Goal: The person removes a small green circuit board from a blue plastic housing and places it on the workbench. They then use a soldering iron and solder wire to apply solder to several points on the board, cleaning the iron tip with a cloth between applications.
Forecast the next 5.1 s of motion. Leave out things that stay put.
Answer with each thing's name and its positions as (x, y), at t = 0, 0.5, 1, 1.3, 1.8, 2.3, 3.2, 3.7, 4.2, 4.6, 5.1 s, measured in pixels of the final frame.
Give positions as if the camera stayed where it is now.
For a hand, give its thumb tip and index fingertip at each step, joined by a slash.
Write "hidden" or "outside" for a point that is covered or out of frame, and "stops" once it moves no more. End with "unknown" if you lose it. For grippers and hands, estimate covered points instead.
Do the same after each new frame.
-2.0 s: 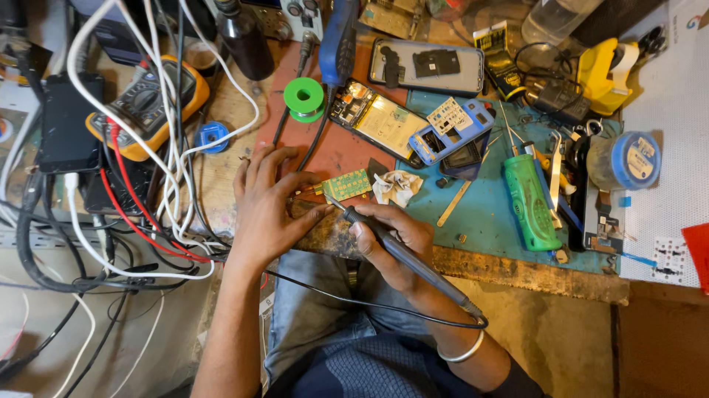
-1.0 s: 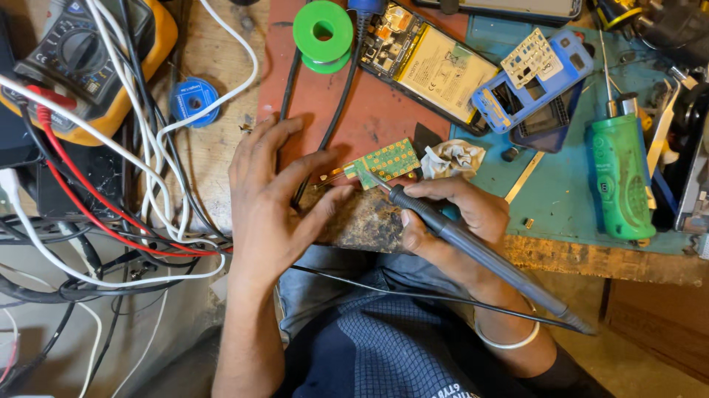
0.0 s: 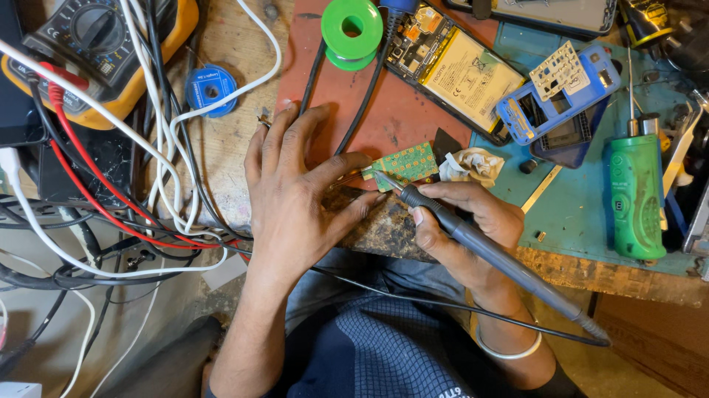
grey soldering iron: (490, 252) (492, 250) (490, 243) (495, 245) (500, 247) (492, 239) (504, 239) (506, 237) (513, 237) (510, 251) (505, 248)
left hand: (373, 203)/(365, 158) (375, 201)/(365, 157) (373, 200)/(364, 157) (375, 199)/(365, 156) (374, 201)/(365, 159) (374, 201)/(364, 157) (375, 199)/(364, 156) (374, 200)/(365, 156) (373, 197)/(364, 154) (259, 127)/(237, 104) (234, 94)/(200, 81)
right hand: (415, 215)/(430, 189) (415, 215)/(429, 188) (418, 209)/(429, 184) (421, 209)/(430, 185) (425, 215)/(434, 191) (422, 210)/(430, 185) (424, 207)/(431, 185) (425, 206)/(432, 186) (438, 203)/(443, 185) (461, 207)/(472, 187) (453, 204)/(464, 182)

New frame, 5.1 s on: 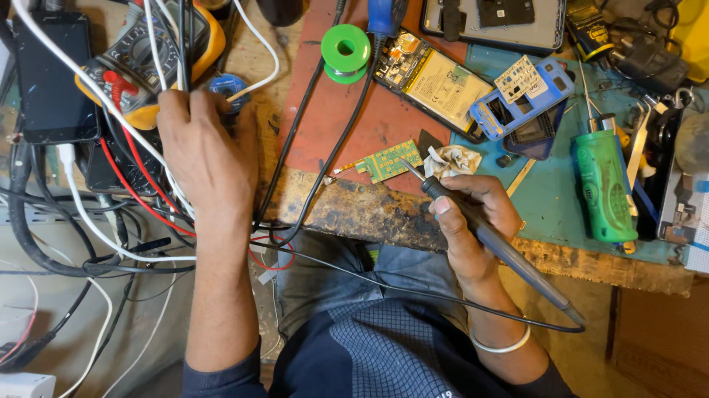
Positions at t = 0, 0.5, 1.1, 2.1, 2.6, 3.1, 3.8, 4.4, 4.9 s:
grey soldering iron: (494, 242) (499, 243) (434, 225) (455, 255) (473, 261) (474, 265) (460, 243) stops
small blue solder wick spool: (228, 90) (226, 83) (276, 183) (336, 257) (340, 254) (376, 218) (362, 200) stops
left hand: (249, 112)/(221, 100) (246, 121)/(233, 111) (252, 209)/(252, 203) (363, 252)/(369, 232) (374, 230)/(368, 217) (391, 189)/(382, 176) (375, 185)/(363, 169) stops
right hand: (443, 202)/(453, 184) (451, 207)/(455, 187) (399, 206)/(413, 185) (401, 249)/(421, 220) (436, 248)/(466, 208) (439, 228)/(460, 208) (410, 209)/(425, 186) (406, 214)/(418, 191) (411, 213)/(423, 191)

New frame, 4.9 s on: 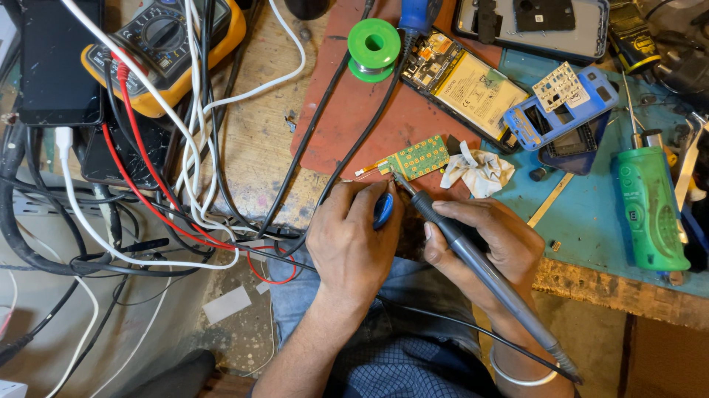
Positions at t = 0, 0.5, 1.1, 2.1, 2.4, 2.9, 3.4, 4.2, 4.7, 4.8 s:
grey soldering iron: (479, 266) (467, 274) (471, 275) (470, 274) (468, 271) (463, 267) (463, 268) (457, 264) stops
left hand: (394, 195)/(381, 182) (394, 202)/(381, 184) (394, 202)/(382, 187) (394, 210)/(385, 183) (395, 208)/(384, 186) (392, 208)/(382, 181) (392, 204)/(381, 182) (390, 201)/(381, 185) (389, 208)/(380, 185) (389, 209)/(380, 188)
right hand: (429, 228)/(444, 204) (420, 234)/(437, 210) (424, 234)/(439, 209) (426, 232)/(439, 207) (425, 231)/(438, 204) (421, 228)/(435, 200) stops

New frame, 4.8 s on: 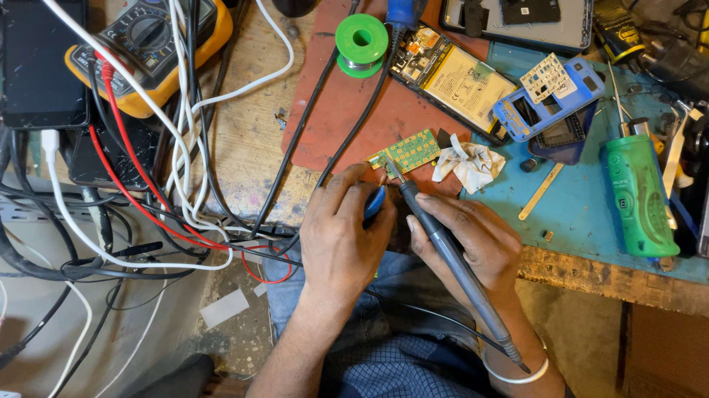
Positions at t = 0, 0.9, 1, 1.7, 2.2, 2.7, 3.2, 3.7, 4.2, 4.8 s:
grey soldering iron: (451, 260) (455, 260) (456, 260) (455, 265) (447, 278) (446, 281) (447, 281) (442, 278) (443, 281) (446, 283)
small blue solder wick spool: (374, 202) (375, 202) (375, 201) (370, 211) (372, 222) (368, 225) (366, 226) (365, 217) (365, 219) (365, 224)
left hand: (384, 205)/(374, 184) (385, 201)/(373, 182) (385, 200)/(373, 181) (383, 205)/(370, 186) (384, 216)/(372, 192) (381, 219)/(369, 198) (380, 220)/(367, 198) (379, 211)/(365, 194) (378, 215)/(366, 194) (377, 219)/(366, 202)
right hand: (413, 222)/(424, 193) (412, 225)/(426, 198) (412, 224)/(427, 196) (412, 233)/(427, 206) (416, 241)/(425, 212) (414, 242)/(424, 216) (416, 242)/(426, 215) (411, 242)/(419, 210) (410, 239)/(417, 213) (410, 244)/(419, 217)

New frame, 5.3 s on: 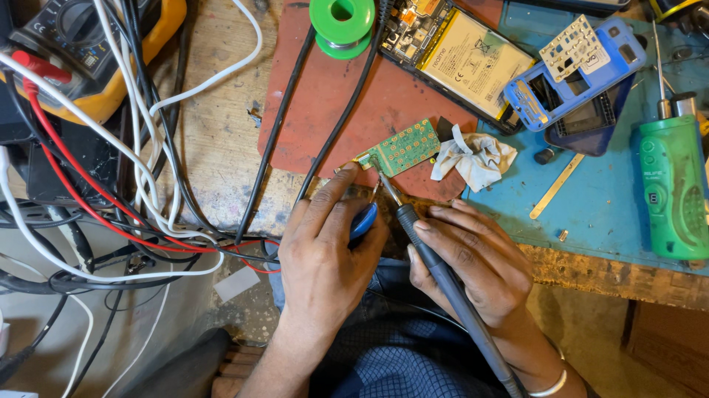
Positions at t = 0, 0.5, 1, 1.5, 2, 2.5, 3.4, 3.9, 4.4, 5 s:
grey soldering iron: (452, 290) (446, 283) (439, 271) (445, 277) (450, 283) (438, 271) (460, 286) (455, 280) stops
small blue solder wick spool: (363, 222) (359, 215) (361, 202) (363, 211) (363, 217) (361, 204) (363, 217) (365, 212) stops
left hand: (374, 220)/(363, 199) (372, 209)/(359, 195) (375, 194)/(362, 180) (376, 203)/(363, 189) (376, 211)/(363, 195) (375, 197)/(363, 182) (376, 212)/(363, 197) (379, 205)/(364, 190) (377, 204)/(363, 187) (378, 200)/(366, 183)
right hand: (414, 245)/(420, 221) (411, 237)/(417, 213) (406, 230)/(414, 203) (411, 236)/(418, 208) (414, 239)/(423, 213) (407, 230)/(414, 204) (420, 242)/(432, 217) (416, 239)/(430, 213) (410, 236)/(417, 211) (413, 238)/(425, 212)

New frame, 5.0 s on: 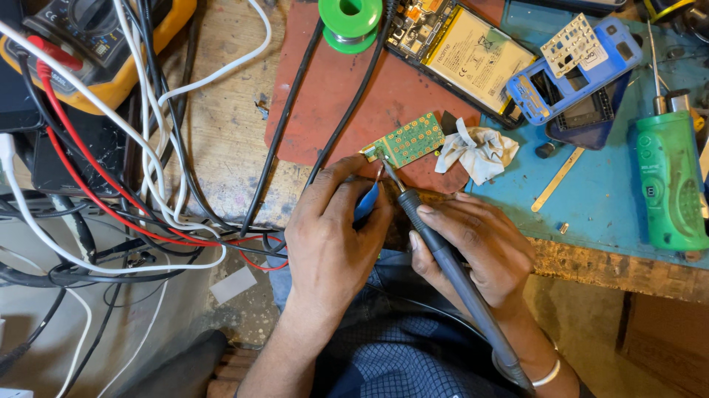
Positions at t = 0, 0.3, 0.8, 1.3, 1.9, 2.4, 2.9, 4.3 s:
small blue solder wick spool: (367, 202) (362, 205) (366, 207) (367, 199) (362, 197) (362, 191) stops
left hand: (380, 195)/(369, 179) (380, 192)/(367, 180) (380, 198)/(367, 182) (380, 194)/(366, 177) (379, 190)/(366, 171) (379, 184)/(366, 164) (379, 182)/(366, 162) (377, 176)/(364, 161)

